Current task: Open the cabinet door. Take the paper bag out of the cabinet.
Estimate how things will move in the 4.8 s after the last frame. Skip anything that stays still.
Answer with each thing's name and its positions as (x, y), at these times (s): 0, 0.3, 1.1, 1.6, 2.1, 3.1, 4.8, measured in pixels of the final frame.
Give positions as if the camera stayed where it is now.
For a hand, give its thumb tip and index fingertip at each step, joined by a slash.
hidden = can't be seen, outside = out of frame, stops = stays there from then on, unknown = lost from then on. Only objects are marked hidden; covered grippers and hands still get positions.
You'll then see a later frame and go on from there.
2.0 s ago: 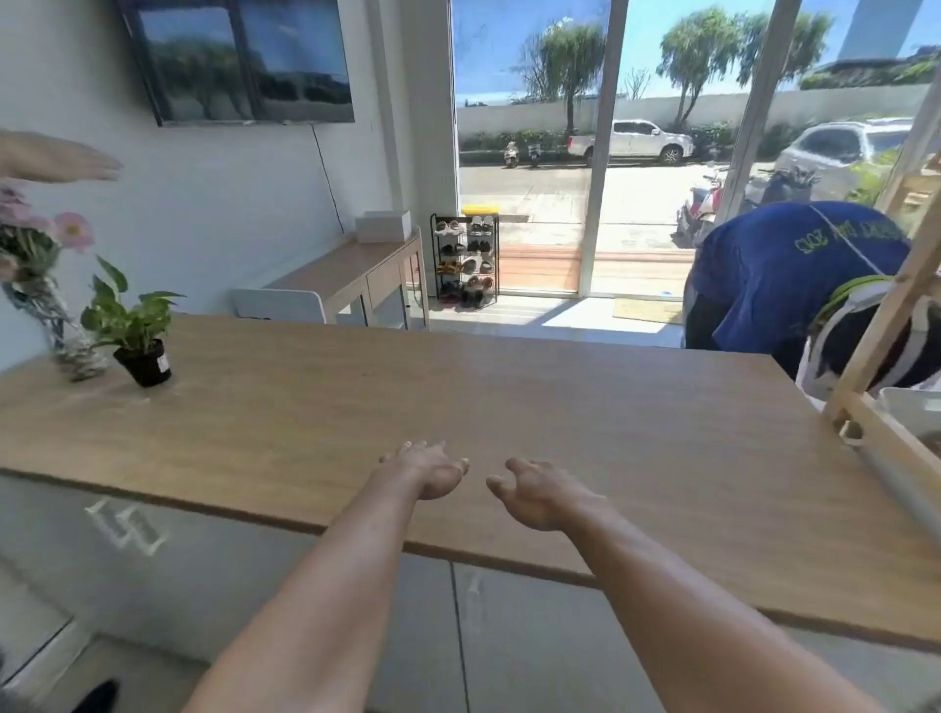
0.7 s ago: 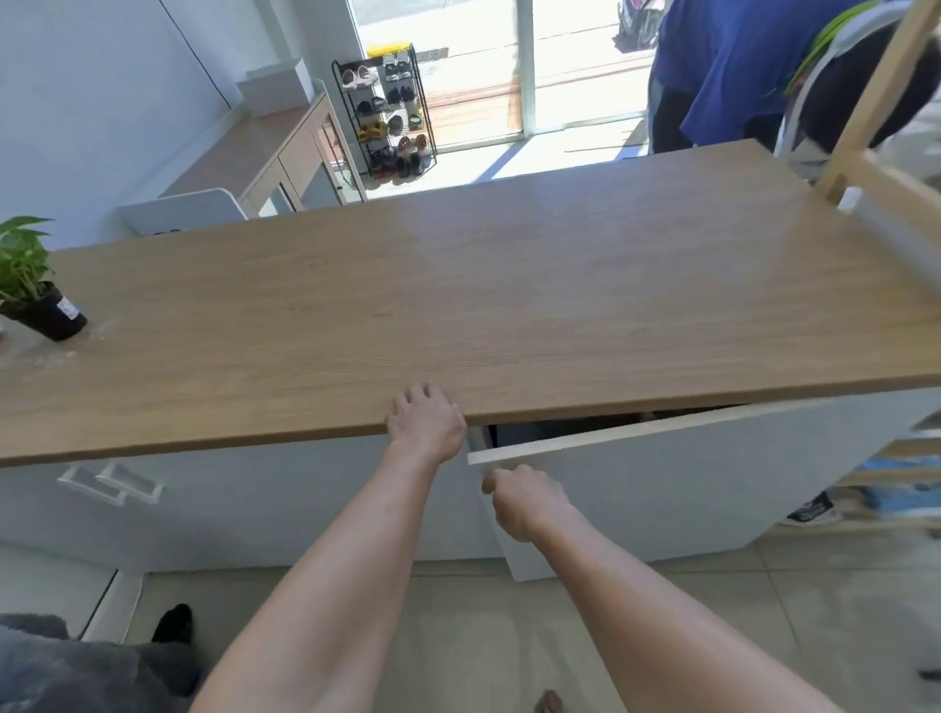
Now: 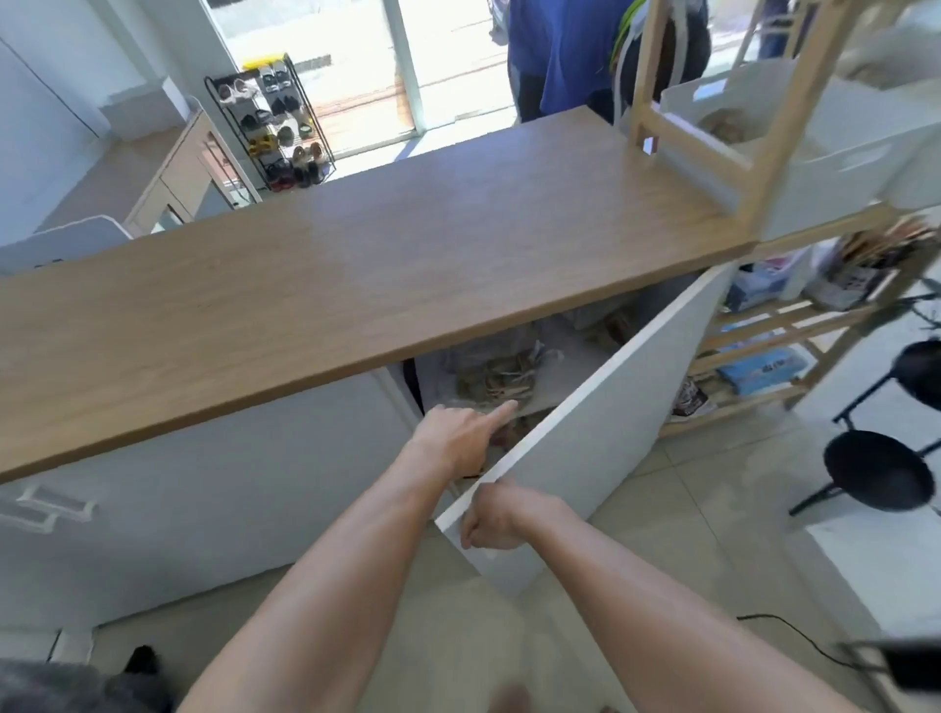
white cabinet door: (603, 426) (617, 454) (730, 557) (820, 486) (817, 446) (742, 386) (742, 386)
opened plastic pack of paper bags: hidden (630, 321) (630, 321) (630, 321) (630, 321) (630, 321) (639, 345)
left hand: (476, 435)/(517, 390) (579, 467)/(607, 424) (844, 600)/(899, 545) outside outside (763, 385)/(745, 379) (611, 328)/(612, 342)
right hand: (472, 543)/(472, 545) (526, 625)/(530, 613) outside outside outside (874, 433)/(909, 434) (655, 317)/(660, 306)

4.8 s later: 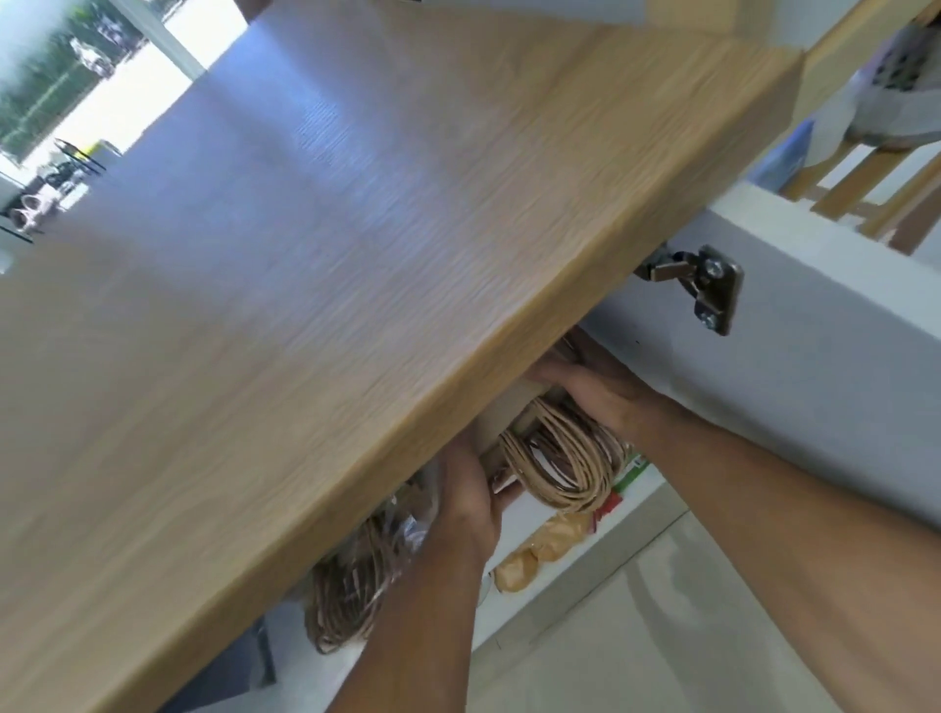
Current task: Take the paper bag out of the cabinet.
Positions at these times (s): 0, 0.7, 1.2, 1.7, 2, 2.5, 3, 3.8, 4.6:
opened plastic pack of paper bags: (526, 419) (516, 596) hidden hidden hidden hidden outside outside outside
fully plastic-wrapped pack of paper bags: (368, 559) (368, 559) (368, 559) (368, 559) (368, 559) (368, 559) (368, 559) (368, 559) (346, 569)
left hand: (463, 409)/(490, 414) (463, 639)/(443, 579) unknown
right hand: (518, 369)/(523, 328) (559, 709)/(592, 511) unknown

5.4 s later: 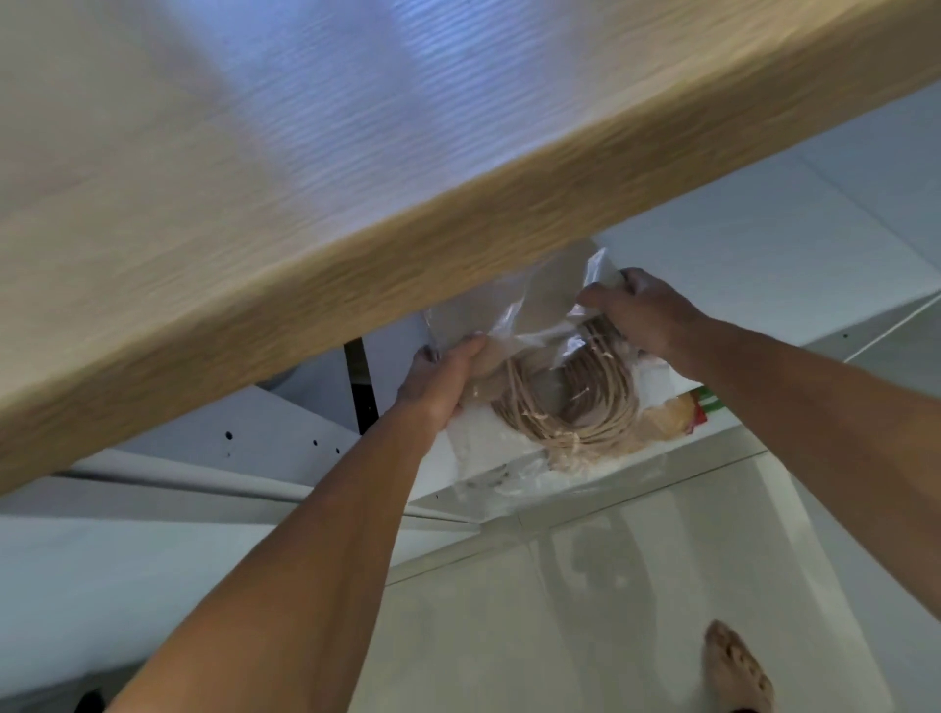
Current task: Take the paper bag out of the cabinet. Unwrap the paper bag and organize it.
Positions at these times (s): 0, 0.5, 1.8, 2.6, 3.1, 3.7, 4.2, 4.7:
fully plastic-wrapped pack of paper bags: (537, 345) (543, 366) hidden hidden hidden hidden hidden hidden
left hand: (478, 329)/(446, 351) (507, 358)/(456, 345) unknown
right hand: (575, 288)/(593, 290) (582, 325)/(622, 302) unknown

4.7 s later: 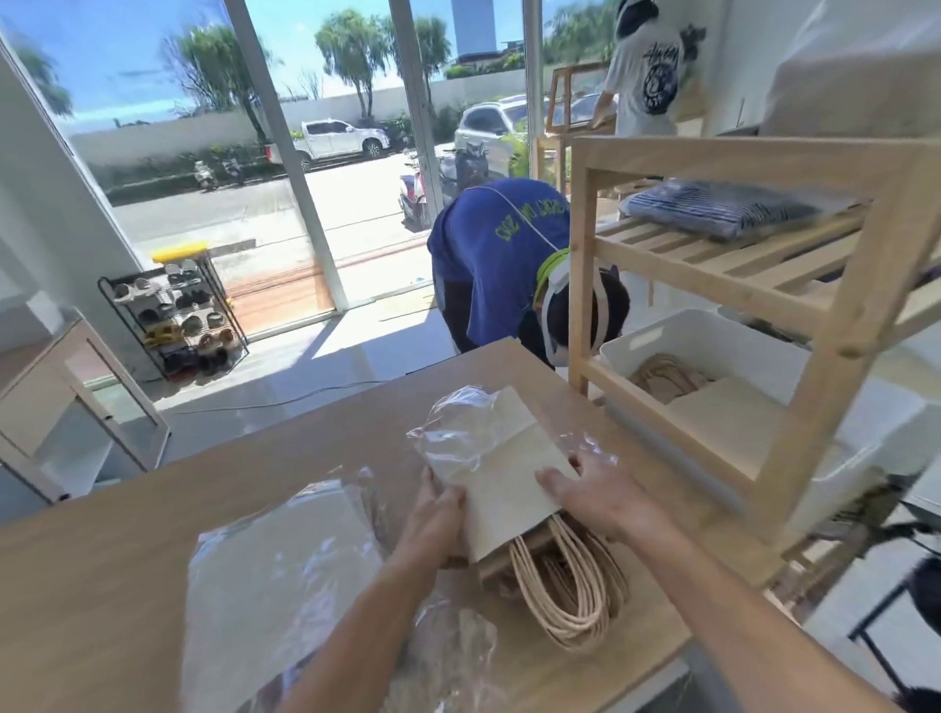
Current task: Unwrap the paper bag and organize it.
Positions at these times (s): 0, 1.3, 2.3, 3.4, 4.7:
opened plastic pack of paper bags: (503, 485) (487, 436) (459, 443) hidden (466, 486)
stack of unwrapped brown paper bags: hidden (530, 494) (535, 499) (493, 496) (296, 549)
left hand: (458, 491)/(452, 466) (471, 472)/(449, 444) (472, 489)/(468, 477) (327, 480)/(336, 454) (254, 564)/(242, 535)
right hand: (538, 467)/(559, 455) (526, 489)/(530, 483) (549, 516)/(545, 490) (532, 541)/(503, 469) (266, 550)/(314, 507)

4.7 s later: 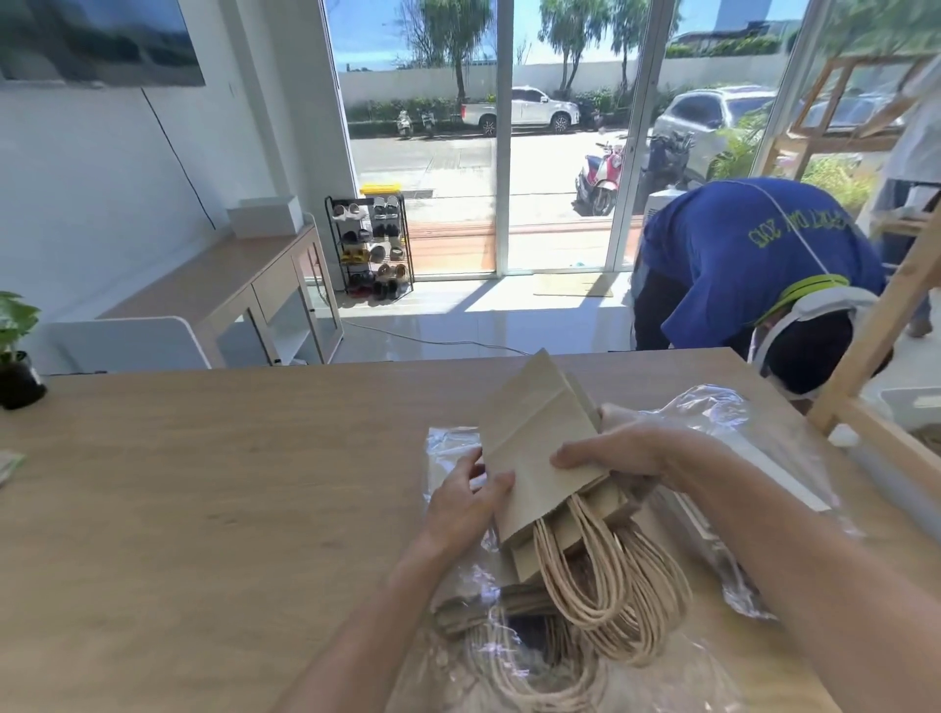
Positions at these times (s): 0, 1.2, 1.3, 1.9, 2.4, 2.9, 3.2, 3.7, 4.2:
stack of unwrapped brown paper bags: (551, 470) (492, 480) (495, 478) (493, 487) (493, 491) (497, 489) stops
left hand: (510, 468)/(490, 440) (508, 438)/(458, 388) (506, 437)/(473, 374) (495, 438)/(489, 390) (499, 445)/(491, 392) (507, 448)/(495, 397) stops
right hand: (548, 460)/(577, 441) (510, 414)/(504, 432) (513, 417)/(505, 432) (529, 405)/(512, 396) (499, 399)/(516, 422) (516, 405)/(500, 395) (508, 397)/(514, 419) (505, 409)/(513, 409) (495, 407)/(513, 420)

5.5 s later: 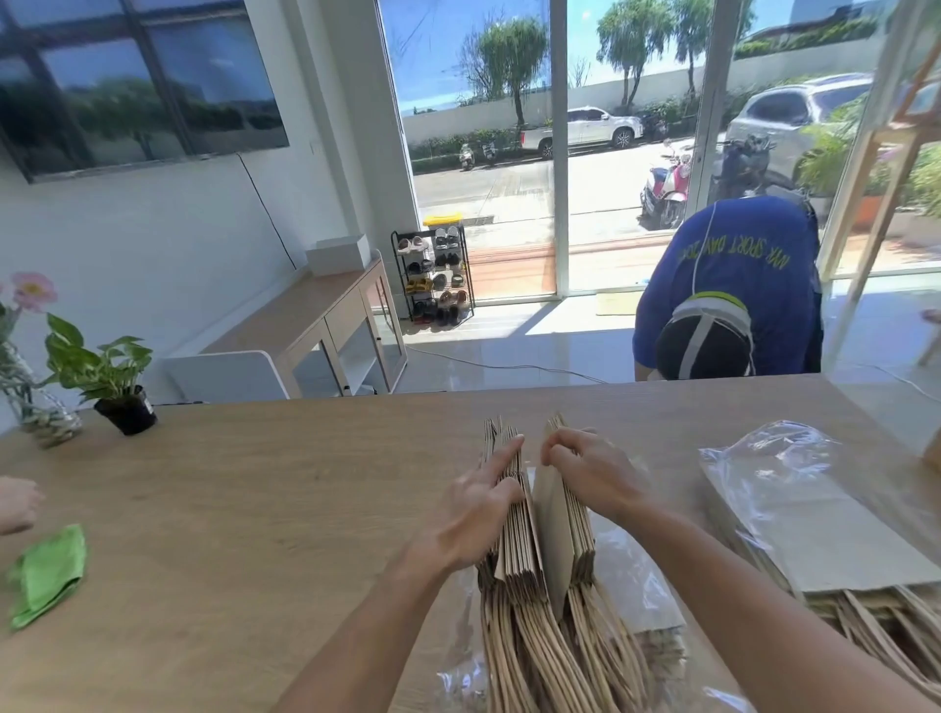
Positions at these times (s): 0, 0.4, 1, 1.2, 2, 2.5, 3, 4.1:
left hand: (521, 487)/(525, 430) (522, 490)/(525, 431) (534, 490)/(521, 427) (539, 489)/(515, 426) stops
right hand: (547, 449)/(538, 462) (534, 456)/(531, 444) (528, 458)/(539, 460) (533, 453)/(520, 428) (520, 454)/(534, 437) (528, 451)/(542, 460) (540, 451)/(537, 437) (523, 459)/(534, 458)

